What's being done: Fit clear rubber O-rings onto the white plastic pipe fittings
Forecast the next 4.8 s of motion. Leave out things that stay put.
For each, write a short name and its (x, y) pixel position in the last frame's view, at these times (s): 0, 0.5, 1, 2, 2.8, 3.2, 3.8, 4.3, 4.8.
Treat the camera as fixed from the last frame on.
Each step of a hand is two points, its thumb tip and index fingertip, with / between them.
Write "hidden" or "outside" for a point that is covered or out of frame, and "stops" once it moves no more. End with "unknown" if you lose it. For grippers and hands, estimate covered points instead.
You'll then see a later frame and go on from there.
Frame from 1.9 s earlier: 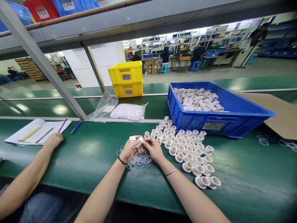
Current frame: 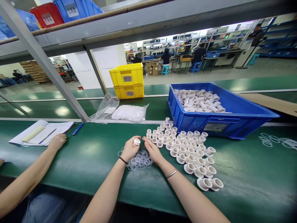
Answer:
white plastic pipe fitting: (137, 142) (134, 139) (134, 137) (140, 143) (139, 144) (141, 147) (143, 149) (144, 148) (143, 146)
left hand: (139, 144)/(141, 138) (138, 140)/(137, 137) (137, 138)/(134, 136) (146, 147)/(141, 139) (143, 146)/(141, 142) (146, 150)/(143, 146) (145, 152)/(143, 148) (147, 152)/(146, 147) (145, 148)/(144, 142)
right hand: (145, 142)/(141, 139) (143, 148)/(141, 147) (141, 150)/(138, 150) (145, 144)/(146, 143) (145, 144)/(145, 143) (144, 145)/(145, 143) (146, 144)/(145, 142) (147, 142)/(147, 143) (147, 141)/(146, 142)

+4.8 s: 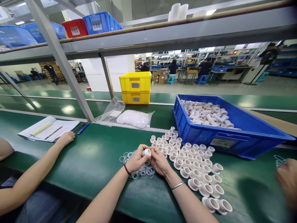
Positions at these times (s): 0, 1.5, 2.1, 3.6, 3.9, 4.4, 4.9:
white plastic pipe fitting: (147, 153) (145, 148) (146, 147) (146, 147) (152, 146) (155, 146) (155, 146)
left hand: (149, 155)/(149, 149) (146, 151)/(145, 144) (147, 151)/(145, 145) (145, 150)/(147, 145) (146, 153)/(150, 144) (137, 142)/(138, 136) (140, 146)/(143, 148)
right hand: (152, 149)/(150, 150) (151, 149)/(151, 146) (150, 149)/(149, 149) (148, 151)/(149, 153) stops

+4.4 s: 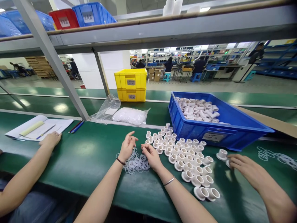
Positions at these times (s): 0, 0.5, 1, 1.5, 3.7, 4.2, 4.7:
left hand: (134, 138)/(134, 133) (136, 143)/(139, 145) (127, 136)/(131, 137) (122, 135)/(123, 135) unknown

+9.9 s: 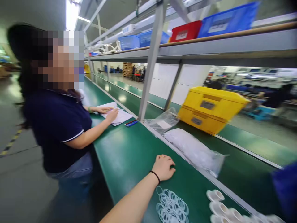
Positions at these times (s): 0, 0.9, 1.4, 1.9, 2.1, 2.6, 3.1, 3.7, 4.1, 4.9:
white plastic pipe fitting: hidden hidden outside (170, 158) (168, 158) (166, 157) (164, 155) (163, 152) (164, 155) (164, 155)
white plastic pipe fitting: hidden hidden hidden (170, 172) (168, 171) (178, 181) (176, 180) (172, 181) (171, 183) (171, 183)
left hand: (176, 171)/(176, 167) (175, 169)/(176, 167) (174, 168)/(175, 167) (167, 152)/(169, 149) (167, 152)/(169, 151) (166, 151)/(166, 149) (162, 149)/(162, 146) (167, 154)/(164, 147) (169, 158)/(167, 148) (161, 148)/(162, 147)

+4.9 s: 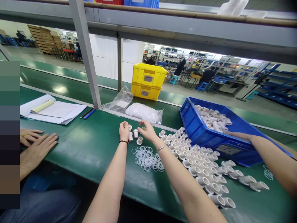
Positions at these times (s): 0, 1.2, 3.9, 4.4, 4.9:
white plastic pipe fitting: (129, 128) (125, 127) (152, 145) (157, 144) (158, 146)
left hand: (126, 123)/(126, 122) (127, 131)/(122, 128) (159, 152)/(160, 143) (160, 149)/(160, 143) (162, 148)/(161, 144)
right hand: (139, 129)/(139, 123) (136, 126)/(137, 125) (162, 149)/(160, 147) (163, 148)/(160, 145) (163, 145)/(160, 143)

